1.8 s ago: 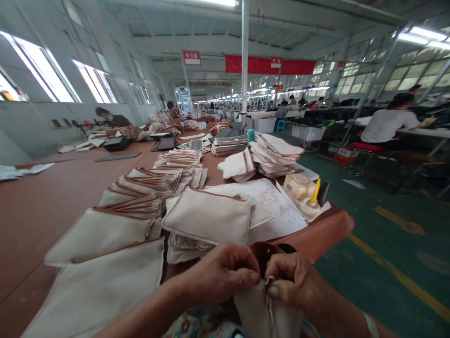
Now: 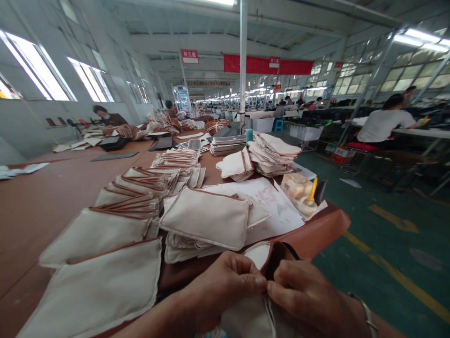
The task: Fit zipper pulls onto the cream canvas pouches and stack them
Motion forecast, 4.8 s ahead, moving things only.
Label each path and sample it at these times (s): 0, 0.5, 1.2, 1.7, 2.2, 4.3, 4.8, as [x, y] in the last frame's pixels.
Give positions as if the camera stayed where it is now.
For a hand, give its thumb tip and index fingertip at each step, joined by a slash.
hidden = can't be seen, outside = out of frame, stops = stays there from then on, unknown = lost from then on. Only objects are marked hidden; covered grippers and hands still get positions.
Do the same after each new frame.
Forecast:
cream canvas pouch with brown zipper: [259, 308] [270, 310] [262, 312] [257, 314] [256, 316] [236, 142] [233, 163]
left hand: [270, 282]/[260, 292] [269, 286]/[258, 296] [264, 286]/[260, 298] [265, 288]/[267, 295] [270, 298]/[267, 308] [206, 211]/[208, 202] [233, 206]/[232, 201]
right hand: [278, 304]/[265, 301] [271, 276]/[282, 304] [285, 292]/[280, 283] [280, 293]/[267, 294] [284, 301]/[274, 307] [254, 143]/[254, 143] [253, 194]/[254, 194]

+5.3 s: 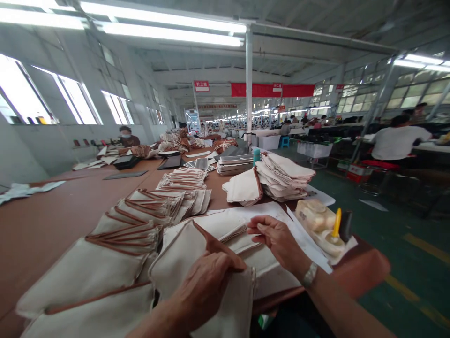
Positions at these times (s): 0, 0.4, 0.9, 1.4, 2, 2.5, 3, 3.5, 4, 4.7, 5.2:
cream canvas pouch with brown zipper: [200, 274] outside outside outside outside outside outside outside outside outside outside
left hand: [231, 271]/[240, 274] [223, 329]/[217, 325] outside outside outside outside outside outside outside outside outside
right hand: [256, 224]/[253, 223] [260, 310]/[246, 314] outside outside outside outside outside outside outside outside outside

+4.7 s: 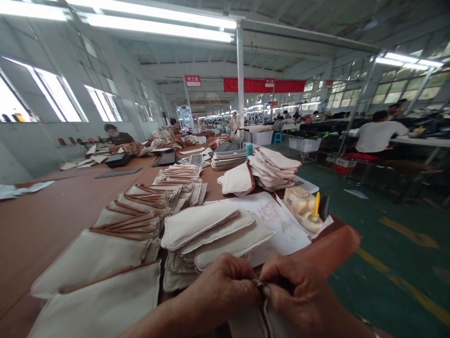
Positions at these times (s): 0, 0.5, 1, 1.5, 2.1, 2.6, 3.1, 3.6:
cream canvas pouch with brown zipper: [260, 317] [257, 325] [268, 331] [276, 329] [285, 320] [271, 326] outside outside
left hand: [259, 301]/[256, 307] [270, 309]/[259, 325] [260, 316]/[261, 323] outside/[270, 332] outside/[215, 320] [224, 332]/[222, 303] outside/[275, 327] [266, 331]/[254, 328]
right hand: [268, 290]/[263, 295] [282, 330]/[264, 312] [267, 309]/[287, 323] [277, 300]/[290, 313] [306, 266]/[317, 284] [300, 313]/[304, 323] [270, 304]/[261, 300] [270, 314]/[272, 320]

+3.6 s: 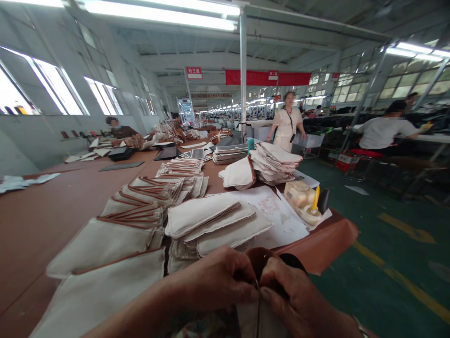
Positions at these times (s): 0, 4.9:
cream canvas pouch with brown zipper: [260, 310] [252, 285]
left hand: [262, 303]/[251, 301] [245, 280]/[247, 289]
right hand: [266, 290]/[267, 296] [255, 289]/[256, 298]

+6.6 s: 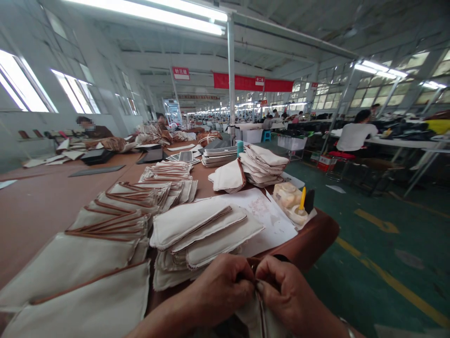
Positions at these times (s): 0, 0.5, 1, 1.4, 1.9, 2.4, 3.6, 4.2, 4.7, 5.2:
cream canvas pouch with brown zipper: [257, 314] [252, 312] [270, 315] [274, 313] [276, 306] [275, 315] [276, 330] outside outside outside
left hand: [246, 293]/[253, 297] [262, 277]/[246, 302] [269, 298]/[248, 310] [273, 325]/[256, 307] [254, 294]/[260, 285] [252, 287]/[258, 291] [248, 282]/[255, 290] [252, 315]/[256, 319] [252, 313]/[263, 318] [259, 328]/[263, 336]
right hand: [260, 286]/[262, 289] [265, 295]/[258, 303] [270, 279]/[281, 305] [273, 285]/[282, 303] [278, 276]/[284, 295] [267, 295]/[261, 296] [269, 309]/[272, 318] [268, 318]/[270, 326] outside outside

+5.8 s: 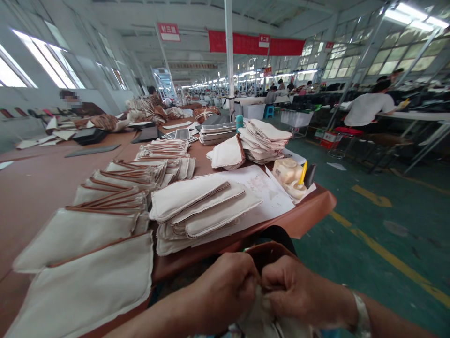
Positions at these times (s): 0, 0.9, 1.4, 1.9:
left hand: [249, 285]/[254, 294] [247, 279]/[255, 288] [266, 273]/[244, 293] [270, 277]/[256, 297]
right hand: [269, 311]/[277, 313] [264, 281]/[268, 288] [272, 293]/[266, 299] [271, 276]/[272, 296]

